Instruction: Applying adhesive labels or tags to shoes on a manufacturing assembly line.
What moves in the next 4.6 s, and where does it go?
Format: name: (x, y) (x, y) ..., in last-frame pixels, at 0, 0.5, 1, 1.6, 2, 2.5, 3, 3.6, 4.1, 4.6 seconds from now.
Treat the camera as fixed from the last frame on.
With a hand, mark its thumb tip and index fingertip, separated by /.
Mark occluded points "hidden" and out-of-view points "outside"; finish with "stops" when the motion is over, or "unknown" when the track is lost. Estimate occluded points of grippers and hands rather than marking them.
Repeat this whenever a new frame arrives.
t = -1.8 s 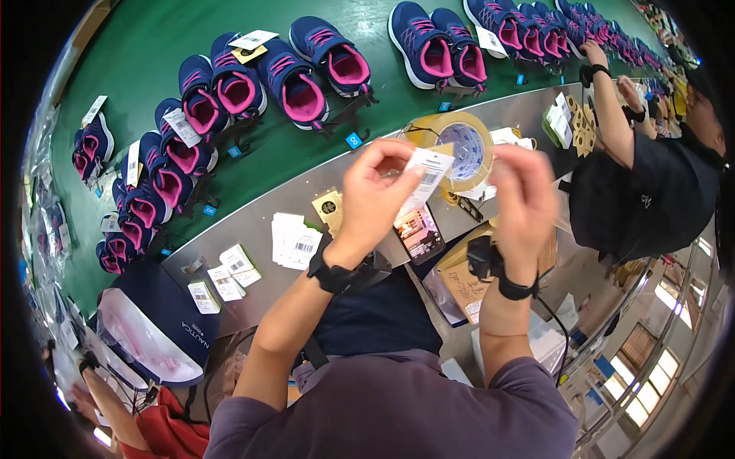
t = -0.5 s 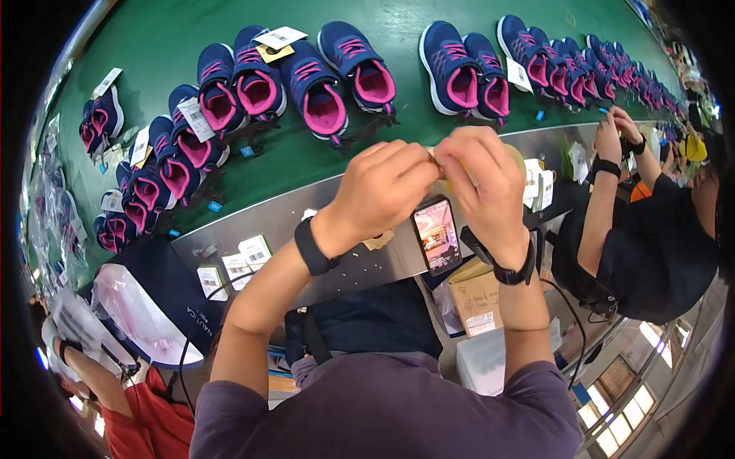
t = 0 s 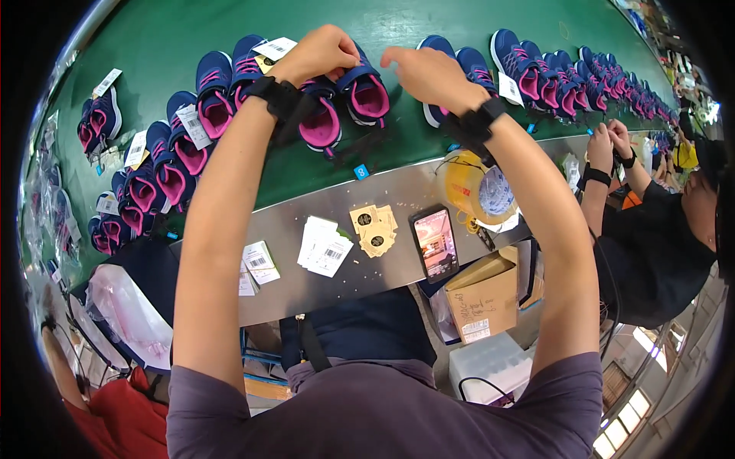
barcode hang tag set: hidden hidden hidden (362, 78) (359, 87) (350, 87) (326, 70) stops
barcode hang tag set: hidden hidden hidden hidden hidden hidden hidden hidden (322, 246) (378, 245)
left hand: (353, 61)/(355, 60) (380, 68)/(379, 66) (394, 69)/(389, 65) (355, 61)/(359, 53) (361, 71)/(348, 50) (346, 71)/(336, 48) (333, 77)/(327, 51) (334, 247)/(315, 243) (317, 240)/(314, 238) (368, 244)/(365, 240)
right hand: (401, 68)/(391, 64) (404, 70)/(402, 67) (410, 57)/(411, 49) (383, 51)/(379, 48) (365, 60)/(363, 51) (343, 66)/(352, 63) (340, 88)/(346, 69) (394, 241)/(407, 234) (400, 235)/(402, 232) (411, 242)/(409, 235)

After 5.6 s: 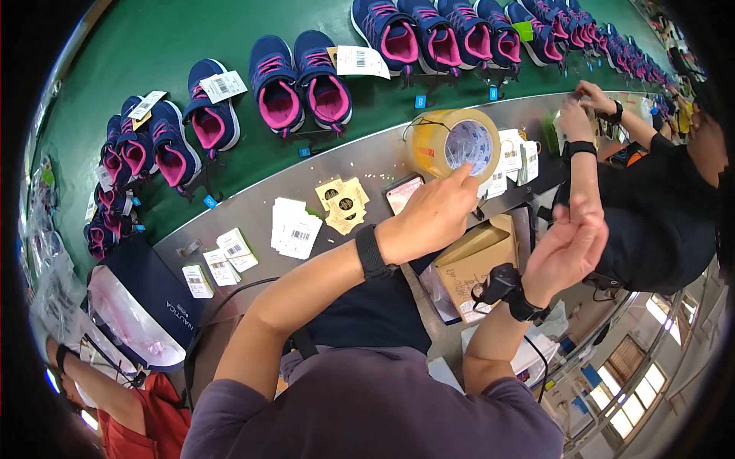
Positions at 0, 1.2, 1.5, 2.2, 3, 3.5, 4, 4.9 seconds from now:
barcode hang tag set: hidden (450, 138) (458, 122) (469, 96) (413, 65) (398, 40) (397, 48) (376, 30)
pair of navy and pink sneakers: (408, 32) (408, 32) (408, 32) (375, 33) (323, 51) stops
left hand: (461, 204)/(466, 195) (452, 200)/(468, 185) (468, 135)/(458, 116) (411, 65)/(400, 62) (383, 41)/(385, 37) (378, 31)/(385, 33) (392, 33)/(381, 23) (384, 51)/(374, 31)
right hand: (582, 221)/(576, 213) (480, 177)/(476, 166) (548, 160)/(549, 151) (463, 75)/(445, 72) (393, 43)/(390, 39) (410, 16)/(400, 16) (403, 26)/(393, 22) (410, 55)/(409, 39)

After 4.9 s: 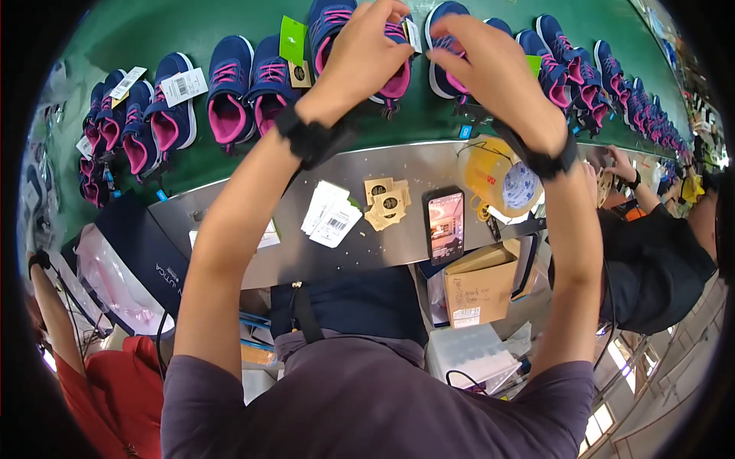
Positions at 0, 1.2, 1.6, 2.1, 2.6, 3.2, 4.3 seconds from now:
barcode hang tag set: hidden (373, 223) (427, 216) (475, 203) (525, 189) (536, 190) hidden
pair of navy and pink sneakers: (554, 60) (554, 60) (554, 60) (554, 60) (554, 60) (554, 60) (486, 37)
left hand: (415, 45)/(409, 23) (364, 218)/(361, 206) (429, 205)/(424, 194) (527, 193)/(531, 187) (525, 177)/(521, 164) (532, 188)/(530, 178) (545, 84)/(537, 69)
right hand: (442, 57)/(445, 40) (405, 215)/(403, 207) (499, 196)/(502, 187) (613, 214)/(616, 210) (547, 200)/(560, 177) (542, 196)/(556, 177) (615, 209)/(615, 201)

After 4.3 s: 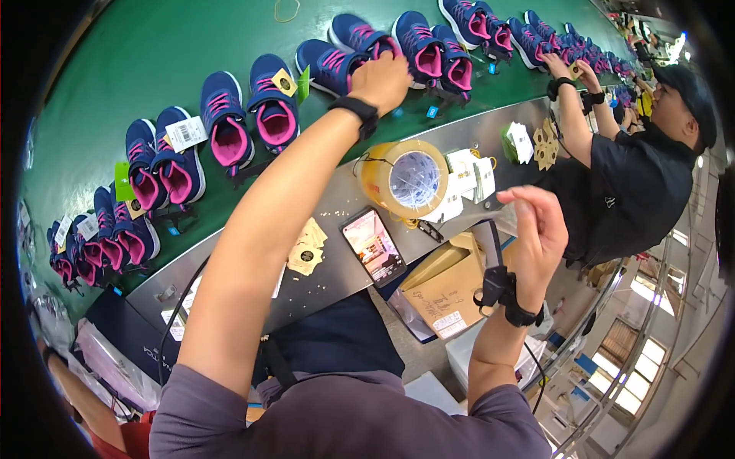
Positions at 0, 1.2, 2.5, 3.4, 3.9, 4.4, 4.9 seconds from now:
pair of navy and pink sneakers: (347, 57) (210, 162) stops
left hand: (405, 79)/(393, 67) (296, 79)/(296, 78) (233, 101)/(235, 92) (236, 117)/(241, 94) (224, 130)/(227, 102) (228, 276)/(216, 281) (232, 292)/(230, 292)
right hand: (518, 197)/(514, 188) (318, 78)/(314, 77) (244, 89)/(246, 84) (241, 103)/(246, 98) (224, 125)/(222, 121) (276, 296)/(279, 286) (293, 285)/(298, 278)

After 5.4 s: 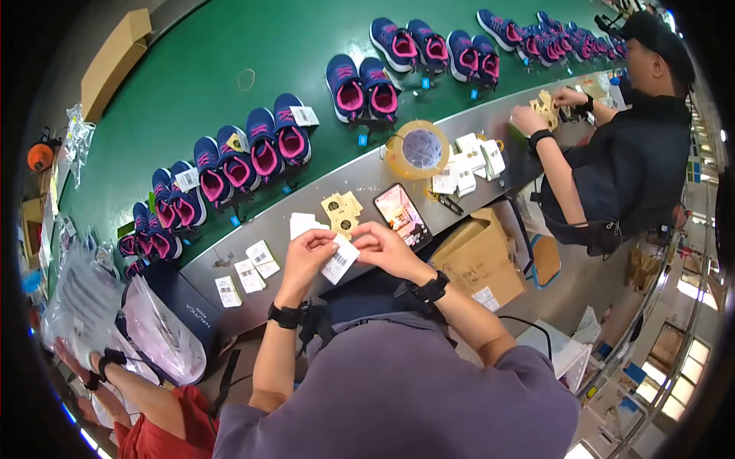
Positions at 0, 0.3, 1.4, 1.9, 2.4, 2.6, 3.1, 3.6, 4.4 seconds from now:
barcode hang tag set: (339, 259) (341, 247) (362, 225) (406, 201) (444, 193) (463, 182) (503, 159) (533, 140) hidden
pair of navy and pink sneakers: (362, 88) (362, 88) (362, 88) (362, 88) (362, 88) (362, 88) (362, 88) (336, 53) (323, 4)
pair of navy and pink sneakers: (410, 46) (410, 46) (410, 46) (410, 46) (410, 46) (410, 46) (410, 46) (410, 46) (386, 44)
left hand: (335, 245)/(335, 237) (334, 235)/(333, 227) (357, 216)/(354, 207) (399, 188)/(394, 180) (439, 179)/(436, 170) (453, 182)/(457, 170) (441, 129)/(440, 105) (370, 82)/(364, 72) (414, 74)/(405, 65)
right hand: (358, 252)/(353, 236) (406, 152)/(404, 144) (482, 116)/(479, 112) (499, 136)/(495, 134) (459, 175)/(457, 160) (465, 173)/(460, 161) (514, 135)/(515, 128) (554, 136)/(551, 129) (477, 39)/(473, 40)

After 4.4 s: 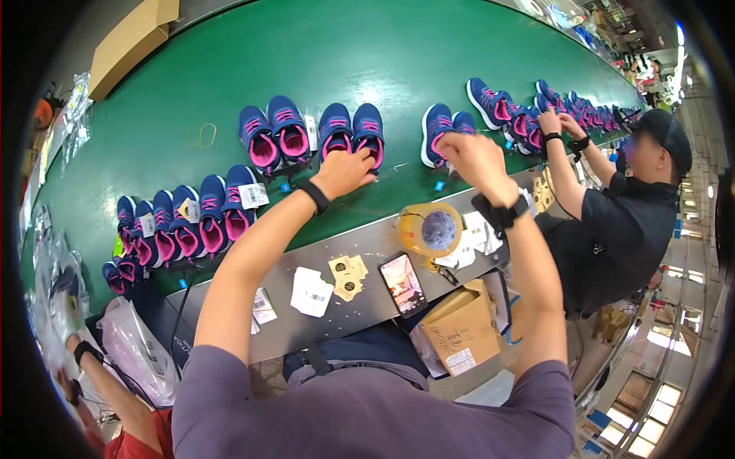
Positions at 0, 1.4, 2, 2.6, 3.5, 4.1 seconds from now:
barcode hang tag set: hidden hidden (364, 130) (356, 135) (338, 146) (333, 162)
pair of navy and pink sneakers: (351, 133) (295, 157) stops
left hand: (374, 175)/(366, 163) (364, 122)/(365, 122) (344, 123)/(348, 122) (340, 124)/(332, 109) (324, 138)/(318, 117) (321, 152)/(306, 119)
right hand: (446, 152)/(443, 150) (371, 125)/(373, 120) (365, 114)/(360, 107) (345, 116)/(344, 110) (326, 133)/(328, 125) (348, 143)/(347, 135)

